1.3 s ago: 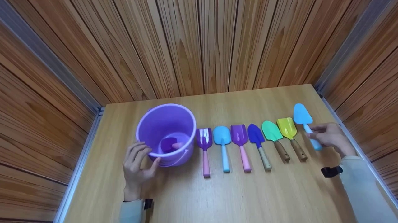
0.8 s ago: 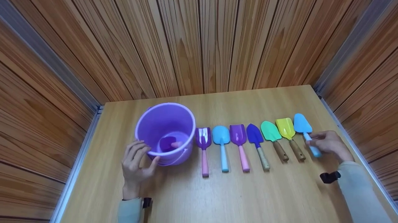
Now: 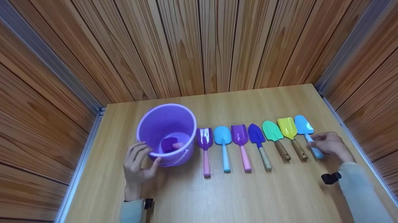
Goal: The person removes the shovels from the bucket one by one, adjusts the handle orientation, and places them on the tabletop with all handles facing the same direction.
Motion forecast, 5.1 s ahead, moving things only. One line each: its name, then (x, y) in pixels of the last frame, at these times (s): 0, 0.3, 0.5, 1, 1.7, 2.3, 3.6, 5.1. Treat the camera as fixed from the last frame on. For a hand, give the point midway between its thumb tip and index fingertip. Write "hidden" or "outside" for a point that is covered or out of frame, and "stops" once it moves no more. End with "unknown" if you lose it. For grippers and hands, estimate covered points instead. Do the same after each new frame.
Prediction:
purple pointed trowel with pink handle: (173, 146) (173, 146) (173, 146) (173, 146) (173, 146) (173, 146) (173, 145) (241, 104)
right hand: (313, 141) (314, 142) (315, 142) (301, 123) (226, 107) (176, 123) (178, 142) (247, 109)

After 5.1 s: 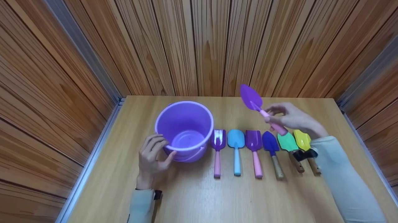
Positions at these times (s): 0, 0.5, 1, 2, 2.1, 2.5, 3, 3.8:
purple pointed trowel with pink handle: (261, 110) (286, 118) (296, 128) (323, 137) (325, 138) (336, 142) (339, 145) (344, 149)
right hand: (267, 116) (292, 124) (301, 134) (326, 143) (328, 144) (342, 146) unknown

